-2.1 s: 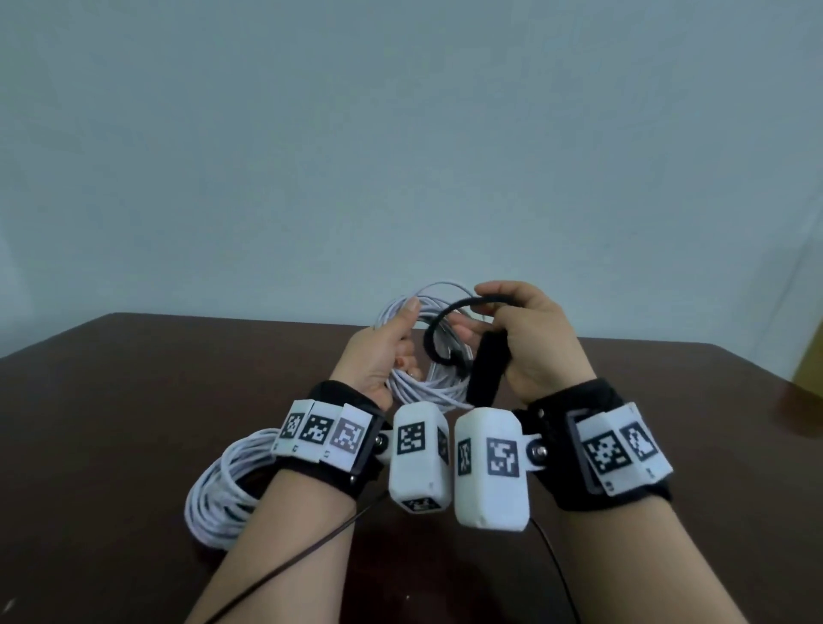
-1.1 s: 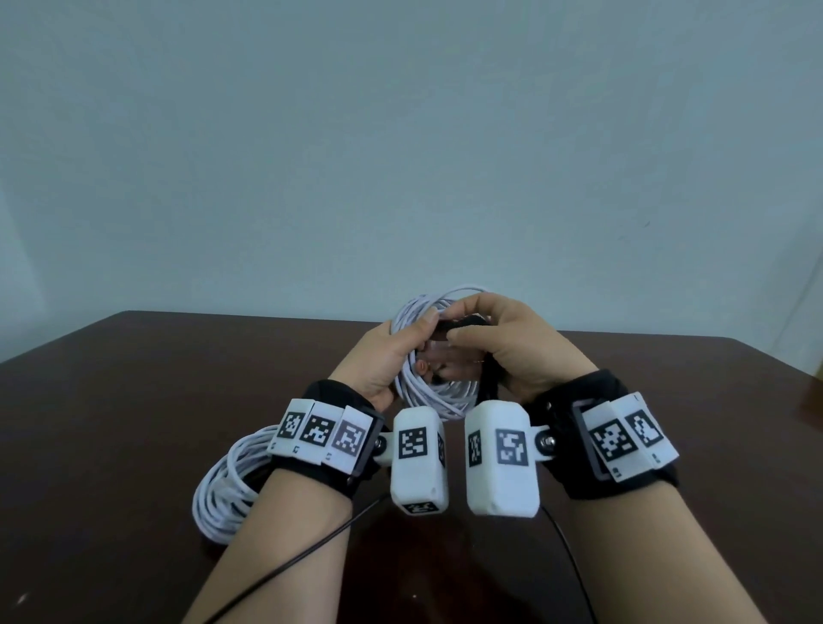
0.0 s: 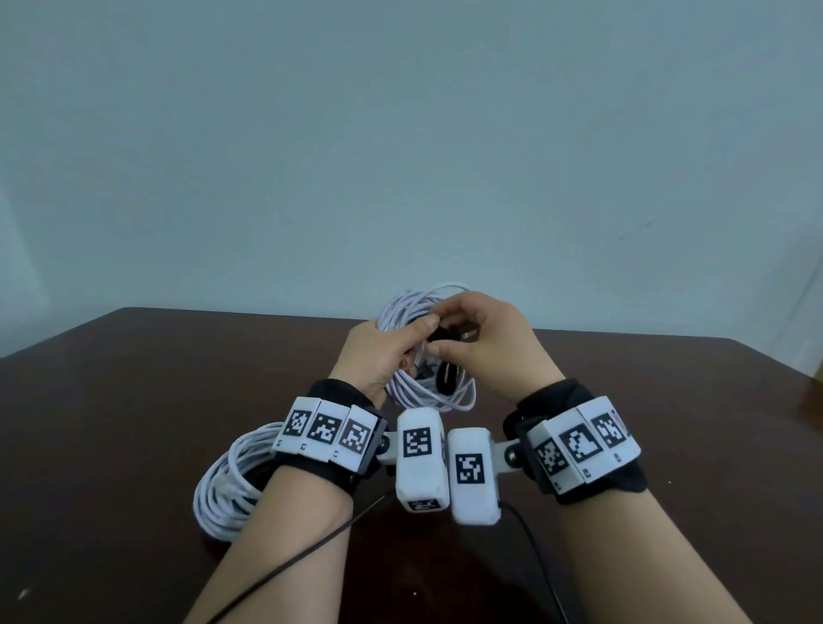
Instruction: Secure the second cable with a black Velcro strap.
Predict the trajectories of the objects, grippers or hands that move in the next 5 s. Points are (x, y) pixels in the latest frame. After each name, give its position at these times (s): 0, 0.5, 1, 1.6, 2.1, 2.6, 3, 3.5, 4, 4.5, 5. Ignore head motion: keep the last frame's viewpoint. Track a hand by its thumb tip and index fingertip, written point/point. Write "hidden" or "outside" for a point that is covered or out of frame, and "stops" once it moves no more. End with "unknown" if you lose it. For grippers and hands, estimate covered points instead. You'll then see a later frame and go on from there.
coiled white cable: (426, 350) (346, 341) (400, 336) (405, 358) (430, 385) (438, 393) (443, 395) (435, 381) (441, 375) (432, 360) (432, 362)
black Velcro strap: (445, 350) (440, 320) (410, 355) (453, 341) (435, 327) (451, 332) (446, 315) (435, 315) (446, 329) (428, 332) (428, 334)
left hand: (436, 320)/(427, 326) (346, 333)/(336, 340) (397, 312)/(387, 321) (415, 310)/(400, 340) (448, 340)/(424, 355) (452, 358)/(440, 365) (463, 362)/(441, 371) (432, 324)/(430, 346) (444, 321)/(430, 339) (428, 307)/(411, 337) (422, 311)/(413, 342)
right hand: (431, 344)/(430, 317) (511, 271)/(528, 290) (412, 328)/(433, 308) (440, 319)/(435, 312) (469, 312)/(482, 277) (468, 312)/(468, 321) (456, 311)/(456, 328) (424, 350)/(427, 346) (445, 372)/(438, 365) (447, 374)/(434, 343) (430, 346)/(445, 291)

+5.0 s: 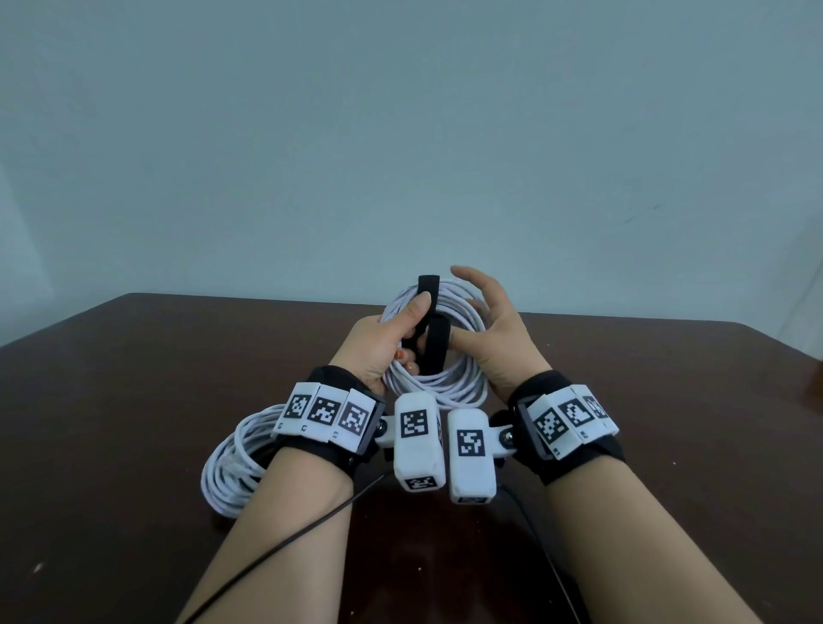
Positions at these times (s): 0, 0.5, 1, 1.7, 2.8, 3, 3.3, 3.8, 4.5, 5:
coiled white cable: (436, 345) (425, 359) (446, 365) (431, 343) (422, 334) (422, 336) (415, 336) (426, 346) (443, 351) (449, 359)
black Velcro strap: (432, 316) (479, 291) (471, 313) (436, 293) (427, 289) (428, 291) (422, 294) (435, 306) (465, 306) (459, 311)
left hand: (426, 293)/(417, 325) (423, 310)/(409, 335) (458, 331)/(437, 340) (419, 293)/(406, 322) (405, 281)/(392, 319) (409, 283)/(393, 321) (400, 285)/(393, 320) (416, 293)/(415, 323) (453, 318)/(451, 323) (406, 307)/(390, 289)
right hand: (434, 328)/(449, 273) (496, 265)/(483, 278) (462, 295)/(471, 318) (424, 319)/(432, 310) (439, 309)/(451, 285) (443, 309)/(446, 301) (448, 308)/(453, 302) (463, 295)/(456, 289) (458, 316)/(463, 309) (453, 314)/(468, 315)

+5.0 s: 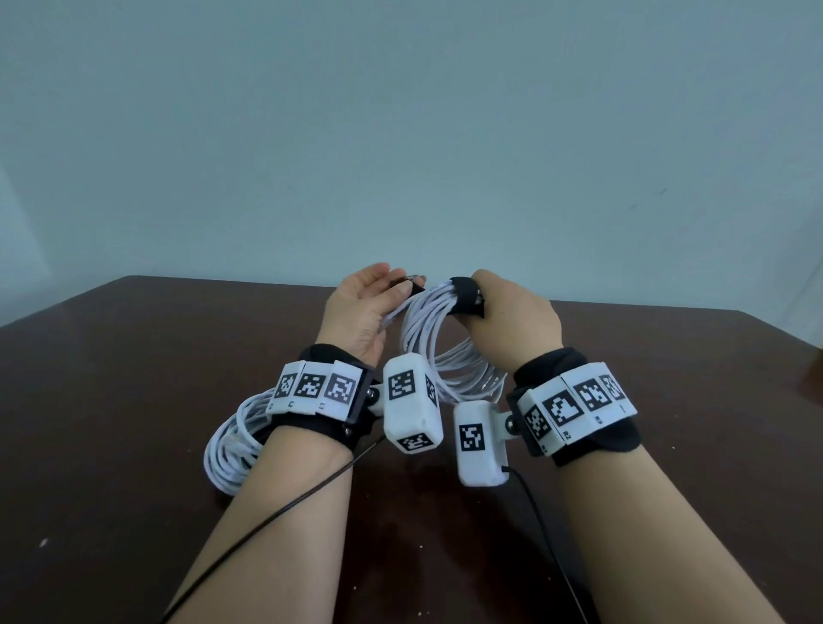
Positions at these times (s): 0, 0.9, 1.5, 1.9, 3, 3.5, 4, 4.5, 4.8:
coiled white cable: (453, 342) (469, 336) (466, 340) (467, 336) (449, 333) (434, 332) (429, 340) (439, 350) (448, 341)
black Velcro strap: (463, 295) (488, 287) (485, 287) (479, 284) (459, 283) (439, 284) (443, 300) (447, 305) (448, 295)
left hand: (409, 290)/(394, 271) (458, 305)/(460, 285) (469, 301)/(464, 268) (430, 273)/(400, 228) (430, 273)/(430, 309) (422, 282)/(414, 310) (439, 312)/(424, 329) (448, 321)/(432, 336) (444, 252)/(443, 321)
right hand: (457, 298)/(472, 299) (493, 297)/(501, 300) (479, 294)/(493, 301) (484, 295)/(496, 303) (464, 309)/(467, 272) (456, 306)/(472, 307) (454, 281)/(453, 290) (437, 291)/(450, 276) (440, 276)/(447, 298)

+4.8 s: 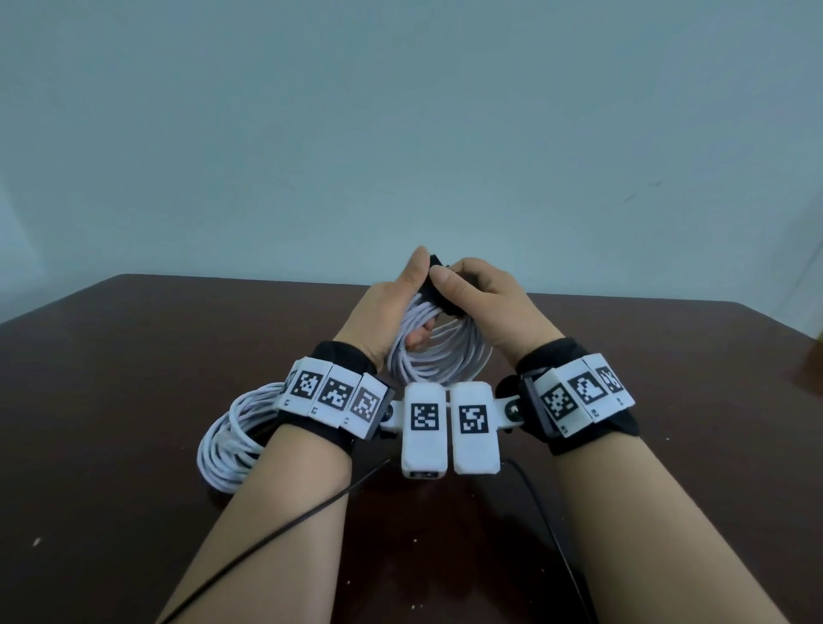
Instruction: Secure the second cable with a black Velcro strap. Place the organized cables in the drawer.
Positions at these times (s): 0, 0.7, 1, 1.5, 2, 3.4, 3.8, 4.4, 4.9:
coiled white cable: (440, 335) (448, 295) (450, 290) (454, 289) (568, 323) outside outside outside outside
black Velcro strap: (440, 288) (437, 236) (442, 233) (444, 230) (565, 258) outside outside outside outside
left hand: (434, 244)/(435, 315) (406, 230)/(415, 284) (373, 230)/(444, 263) (392, 239)/(422, 285) (555, 270)/(558, 318) outside outside outside (376, 422)/(379, 395)
right hand: (431, 269)/(439, 291) (458, 245)/(475, 273) (469, 240)/(484, 277) (471, 233)/(480, 272) (614, 303)/(607, 321) outside outside outside (479, 507)/(481, 520)

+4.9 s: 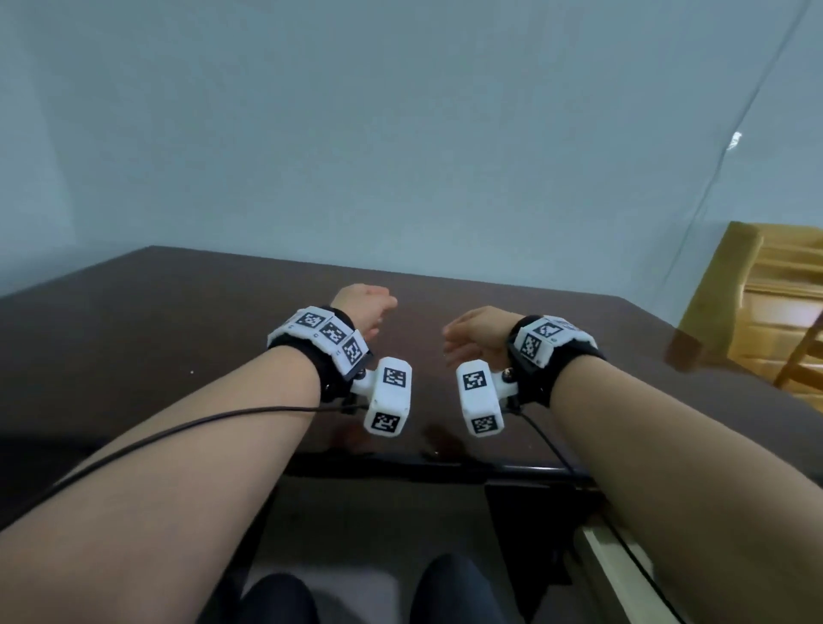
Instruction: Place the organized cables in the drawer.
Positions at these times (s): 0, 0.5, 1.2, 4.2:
coiled white cable with black strap: (318, 335) (322, 335) (553, 326) hidden
desk drawer: (624, 573) (624, 573) (624, 573) (706, 530)
left hand: (396, 299)/(394, 294) (306, 321)/(291, 329) (518, 318)/(521, 314) (624, 557)/(607, 546)
right hand: (442, 339)/(443, 344) (354, 329)/(357, 341) (576, 327)/(586, 340) (689, 552)/(679, 554)

